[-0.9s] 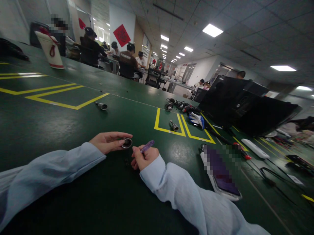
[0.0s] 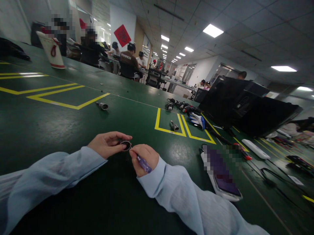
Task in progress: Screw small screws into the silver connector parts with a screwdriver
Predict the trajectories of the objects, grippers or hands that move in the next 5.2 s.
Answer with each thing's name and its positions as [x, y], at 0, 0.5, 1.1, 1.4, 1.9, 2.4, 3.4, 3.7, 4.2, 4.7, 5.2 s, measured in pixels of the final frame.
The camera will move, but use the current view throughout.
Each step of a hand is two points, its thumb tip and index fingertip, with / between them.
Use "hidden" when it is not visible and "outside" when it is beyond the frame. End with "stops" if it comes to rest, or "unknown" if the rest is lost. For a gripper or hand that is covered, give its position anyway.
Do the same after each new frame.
purple-handled screwdriver: [141, 162] [138, 168] [148, 150] [146, 150] [152, 147] [141, 160] [151, 146] [148, 145] [150, 152] [144, 158] [141, 164]
right hand: [132, 154]/[127, 154] [129, 157]/[124, 157] [135, 147]/[133, 155] [134, 149]/[133, 156] [142, 140]/[140, 145] [129, 156]/[124, 157] [138, 145]/[139, 159] [134, 148]/[138, 161] [137, 146]/[133, 151] [130, 153]/[126, 152] [128, 156]/[123, 154]

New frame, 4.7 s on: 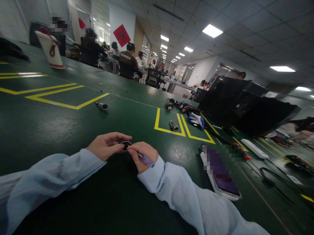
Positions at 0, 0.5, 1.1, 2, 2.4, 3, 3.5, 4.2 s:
purple-handled screwdriver: [144, 158] [141, 164] [144, 163] [141, 161] [142, 162] [162, 140] [154, 149] [151, 150]
silver socket connector: [125, 146] [124, 146] [124, 146] [94, 107] [98, 106] [130, 139] [131, 144] [130, 146]
left hand: [128, 146]/[130, 139] [128, 144]/[130, 142] [127, 145]/[130, 142] [98, 109]/[94, 103] [103, 110]/[98, 102] [136, 146]/[134, 138] [141, 147]/[135, 146] [139, 146]/[135, 147]
right hand: [129, 153]/[125, 152] [128, 156]/[123, 154] [130, 155]/[124, 154] [127, 157]/[124, 158] [128, 157]/[123, 159] [154, 130]/[148, 137] [141, 142]/[141, 147] [139, 144]/[139, 149]

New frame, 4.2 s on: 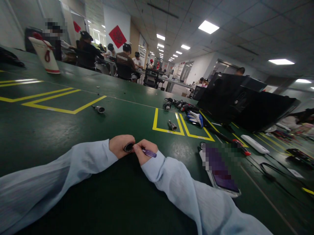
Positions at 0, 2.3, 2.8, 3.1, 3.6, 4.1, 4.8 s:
purple-handled screwdriver: [147, 152] hidden hidden hidden [158, 145] [154, 154] [155, 153]

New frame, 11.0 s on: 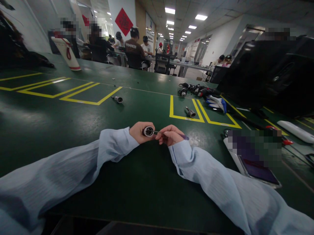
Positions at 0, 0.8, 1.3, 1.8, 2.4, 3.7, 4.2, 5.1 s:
purple-handled screwdriver: [177, 136] [170, 134] [159, 129] [180, 115] [174, 117] [165, 128] stops
silver socket connector: [148, 131] [149, 126] [150, 124] [165, 118] [182, 112] stops
silver socket connector: [118, 99] [118, 99] [118, 99] [118, 99] [121, 101] [141, 126] stops
left hand: [157, 137]/[152, 135] [156, 131]/[152, 129] [151, 129]/[153, 124] [125, 99]/[115, 86] [128, 106]/[123, 103] [147, 132]/[144, 132] stops
right hand: [163, 135]/[163, 133] [156, 127]/[159, 131] [150, 126]/[154, 125] [181, 112]/[179, 111] [168, 111]/[167, 115] [156, 129]/[154, 128] stops

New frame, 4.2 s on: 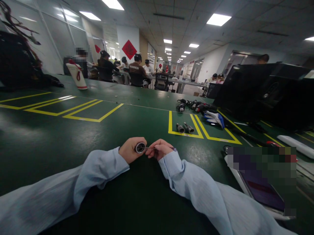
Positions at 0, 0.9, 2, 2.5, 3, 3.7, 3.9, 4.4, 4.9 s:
purple-handled screwdriver: [164, 148] [166, 150] [165, 150] [167, 152] [164, 161] [168, 158] [168, 153] [167, 159] [167, 152]
silver socket connector: [140, 148] [141, 148] [142, 149] [143, 152] [144, 155] stops
left hand: [147, 149]/[143, 151] [148, 151]/[144, 152] [149, 151]/[144, 153] [150, 154]/[146, 155] [152, 157]/[146, 157] [152, 159]/[146, 158] [152, 160]/[147, 159] [153, 160]/[146, 159] [151, 157]/[147, 156]
right hand: [155, 149]/[153, 148] [155, 150]/[153, 149] [156, 150]/[154, 149] [155, 151]/[152, 151] [155, 154]/[150, 157] [157, 154]/[153, 156] [157, 154]/[154, 155] [156, 155]/[152, 159] [158, 152]/[156, 152]

